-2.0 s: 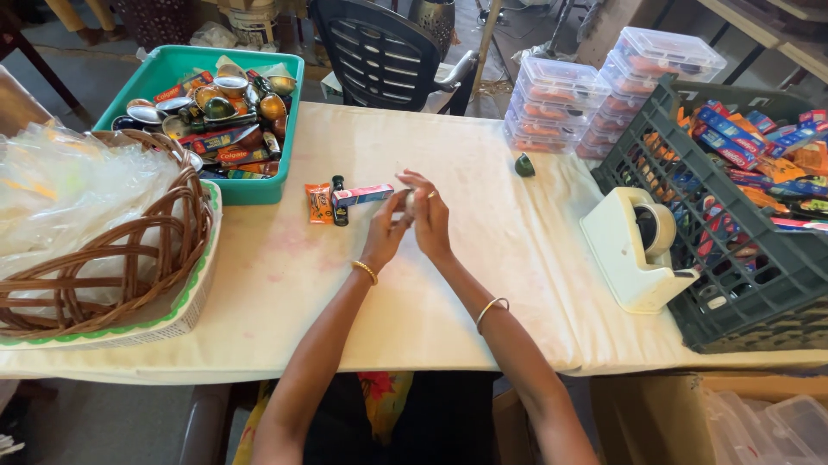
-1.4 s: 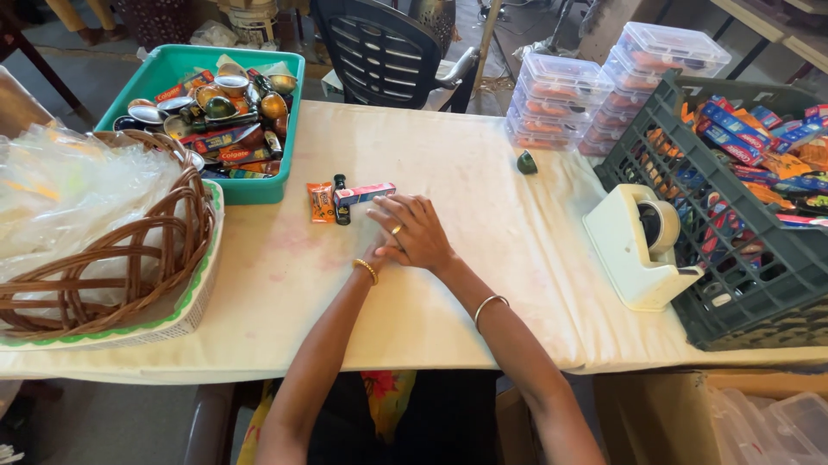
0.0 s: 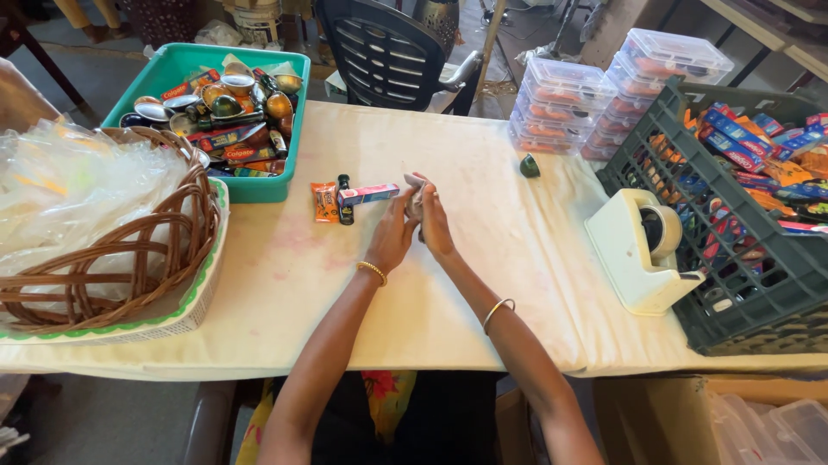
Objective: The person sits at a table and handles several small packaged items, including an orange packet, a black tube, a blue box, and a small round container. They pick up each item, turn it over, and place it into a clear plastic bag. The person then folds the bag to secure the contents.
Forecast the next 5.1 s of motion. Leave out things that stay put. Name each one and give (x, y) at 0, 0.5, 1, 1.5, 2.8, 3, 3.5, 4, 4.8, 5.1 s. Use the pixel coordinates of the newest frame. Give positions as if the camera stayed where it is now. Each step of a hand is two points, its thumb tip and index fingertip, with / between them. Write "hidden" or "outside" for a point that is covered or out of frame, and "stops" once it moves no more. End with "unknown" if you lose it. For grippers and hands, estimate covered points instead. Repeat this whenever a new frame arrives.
small round gold container: (415, 203) hidden hidden hidden (404, 205) (410, 203) (395, 191) (395, 197) (403, 200) (406, 202)
pinkish-beige cloth: (417, 189) (397, 187) (390, 184) (401, 193) (410, 196) (419, 195) (406, 209) (405, 202) (393, 195) (416, 204)
left hand: (419, 218)/(415, 189) (401, 208)/(402, 192) (390, 198)/(397, 189) (392, 198)/(402, 203) (405, 209)/(408, 199) (417, 216)/(408, 193) (402, 202)/(389, 178) (384, 190)/(386, 190) (392, 202)/(397, 190) (409, 207)/(407, 192)
right hand: (433, 185)/(414, 172) (397, 205)/(384, 189) (394, 204)/(385, 178) (411, 202)/(397, 180) (413, 194)/(407, 181) (425, 189)/(416, 185) (409, 196)/(405, 185) (406, 200)/(405, 191) (395, 201)/(390, 184) (421, 189)/(418, 177)

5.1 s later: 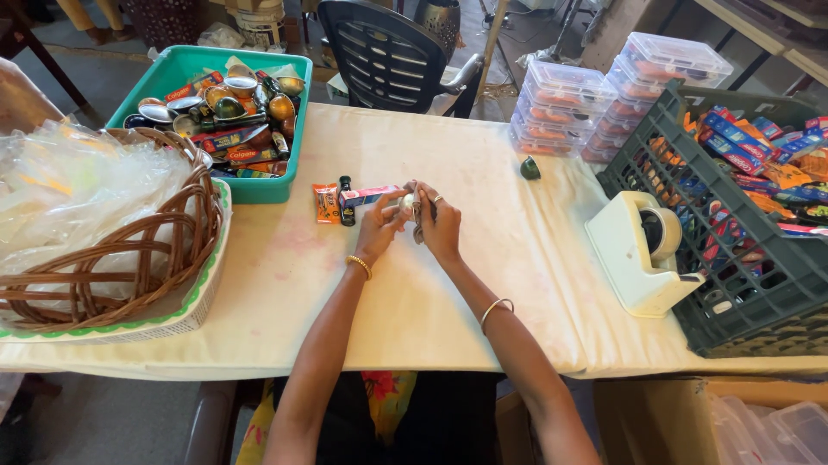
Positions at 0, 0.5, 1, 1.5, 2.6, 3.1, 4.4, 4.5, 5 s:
small round gold container: (408, 204) (403, 201) (398, 197) (393, 194) (404, 197) hidden (406, 198) (405, 197) (403, 188)
pinkish-beige cloth: (418, 207) (404, 200) (392, 206) (405, 211) (414, 209) (384, 202) (410, 191) (400, 195) (410, 191)
left hand: (411, 209)/(409, 194) (398, 203)/(406, 202) (377, 195)/(386, 200) (393, 197)/(390, 190) (410, 211)/(400, 190) (388, 203)/(394, 198) (408, 210)/(418, 219) (401, 208)/(411, 223) (398, 194)/(412, 199)
right hand: (422, 191)/(419, 180) (409, 202)/(400, 182) (400, 208)/(394, 189) (409, 206)/(406, 190) (422, 195)/(416, 187) (390, 212)/(381, 189) (416, 194)/(408, 177) (407, 200)/(399, 182) (413, 203)/(414, 172)

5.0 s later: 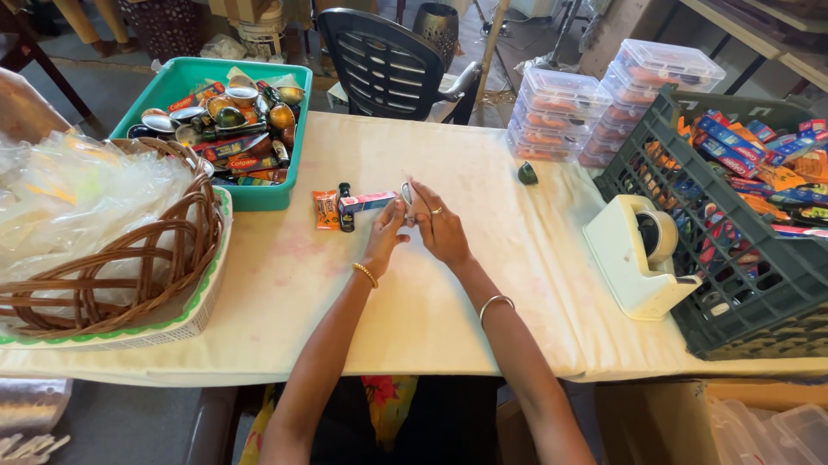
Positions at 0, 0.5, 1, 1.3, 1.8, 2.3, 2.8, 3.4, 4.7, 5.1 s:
small round gold container: (405, 195) (408, 204) (400, 198) (395, 200) hidden hidden hidden (422, 216) hidden (422, 225)
pinkish-beige cloth: (411, 198) (421, 217) (428, 201) (407, 190) (418, 208) (409, 201) (404, 195) (425, 205) stops
left hand: (399, 201)/(413, 206) (408, 204)/(399, 193) (398, 202)/(399, 204) (402, 217)/(402, 201) (413, 230)/(418, 206) (406, 225)/(405, 217) (413, 227)/(407, 215) (411, 231)/(420, 208) (421, 226)/(428, 204) (414, 218)/(417, 211)
right hand: (415, 209)/(415, 179) (424, 201)/(418, 195) (440, 193)/(427, 192) (407, 209)/(408, 181) (430, 196)/(420, 208) (413, 203)/(410, 182) (407, 210)/(409, 188) (432, 196)/(416, 200) (422, 200)/(419, 194) (432, 196)/(426, 214)

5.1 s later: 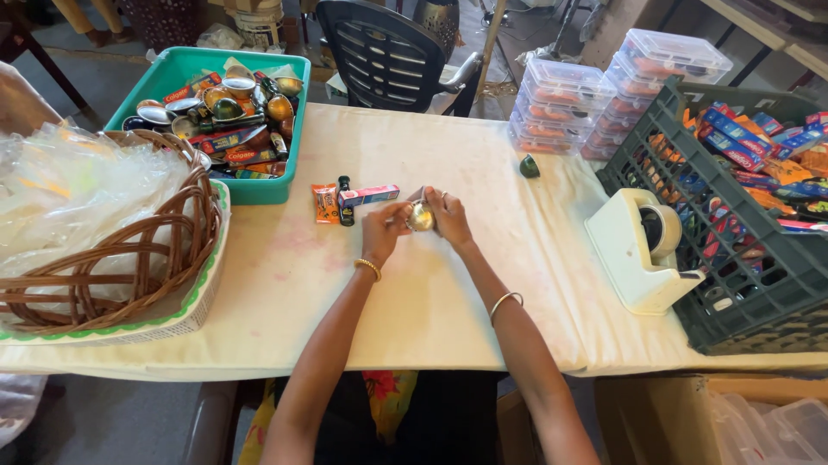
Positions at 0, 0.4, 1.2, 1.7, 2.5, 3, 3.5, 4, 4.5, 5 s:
small round gold container: (419, 217) (405, 218) (394, 207) (404, 196) (412, 205) (418, 209) (405, 210) (393, 211) (375, 209) (359, 209)
pinkish-beige cloth: (420, 198) (408, 201) (383, 215) (384, 202) (364, 193) (412, 203) (376, 195) (399, 202) (489, 189) (465, 221)
left hand: (412, 210)/(414, 202) (391, 199)/(388, 206) (403, 204)/(396, 188) (414, 210)/(404, 186) (391, 194)/(409, 213) (420, 222)/(413, 193) (395, 200)/(409, 216) (405, 229)/(396, 198) (385, 221)/(372, 197) (370, 196)/(371, 179)
right hand: (429, 187)/(423, 205) (411, 197)/(407, 191) (401, 200)/(398, 185) (418, 185)/(411, 179) (402, 203)/(390, 181) (433, 184)/(408, 190) (392, 204)/(387, 186) (402, 199)/(402, 190) (477, 186)/(496, 169) (444, 195)/(459, 177)

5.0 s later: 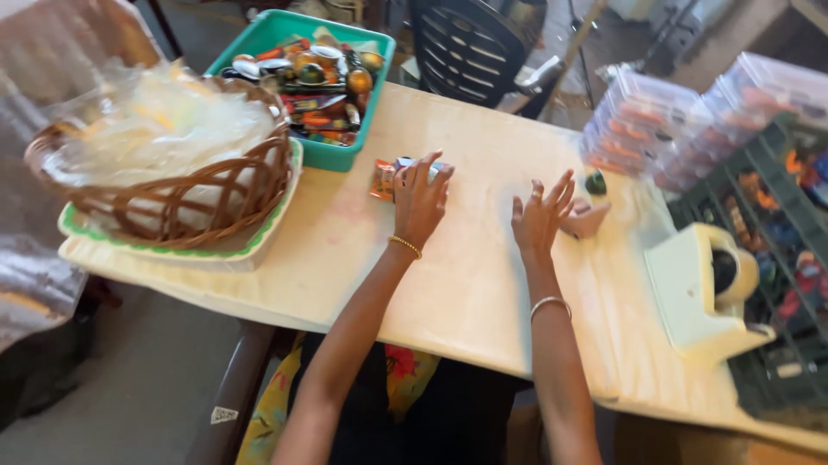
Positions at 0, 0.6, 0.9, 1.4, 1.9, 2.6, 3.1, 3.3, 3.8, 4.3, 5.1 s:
small round gold container: (441, 194) (425, 184) stops
clear plastic bag: hidden hidden hidden (170, 106) (226, 90) (206, 35) outside outside (288, 80) (440, 175) (498, 173)
left hand: (444, 185)/(448, 168) (218, 68)/(218, 53) (226, 89)/(221, 90) (189, 52)/(200, 60) (226, 41)/(233, 34) (223, 24)/(231, 5) outside outside outside (399, 144)/(398, 140) (456, 176)/(451, 178)
right hand: (516, 198)/(535, 181) (506, 203)/(516, 193) (503, 205)/(513, 195) (502, 207)/(511, 197) (501, 207)/(512, 196) (404, 107)/(418, 73) (291, 94)/(293, 70) (283, 133)/(268, 103) (330, 168)/(358, 50) (519, 188)/(492, 155) (537, 172)/(536, 171)

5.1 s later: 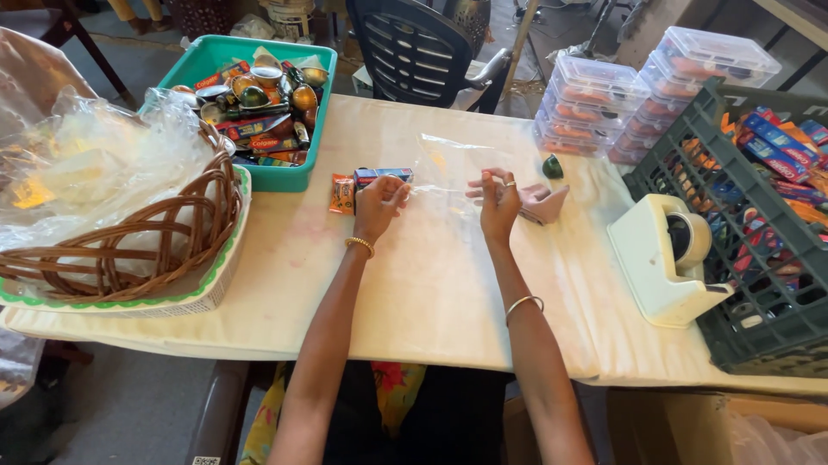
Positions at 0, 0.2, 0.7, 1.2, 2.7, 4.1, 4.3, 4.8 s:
clear plastic bag: (449, 178) (449, 181) (446, 195) (444, 197) (452, 239) (397, 195) (397, 195) (402, 187)
left hand: (409, 186)/(405, 187) (404, 187)/(400, 189) (403, 190)/(389, 183) (410, 191)/(406, 184) (431, 203)/(430, 206) (352, 170)/(359, 191) (348, 169)/(363, 186) (365, 172)/(364, 168)
right hand: (486, 174)/(485, 172) (492, 174)/(489, 175) (506, 173)/(497, 183) (484, 181)/(510, 163) (480, 174)/(477, 178) (426, 219)/(434, 211) (434, 206)/(443, 202) (444, 196)/(442, 194)

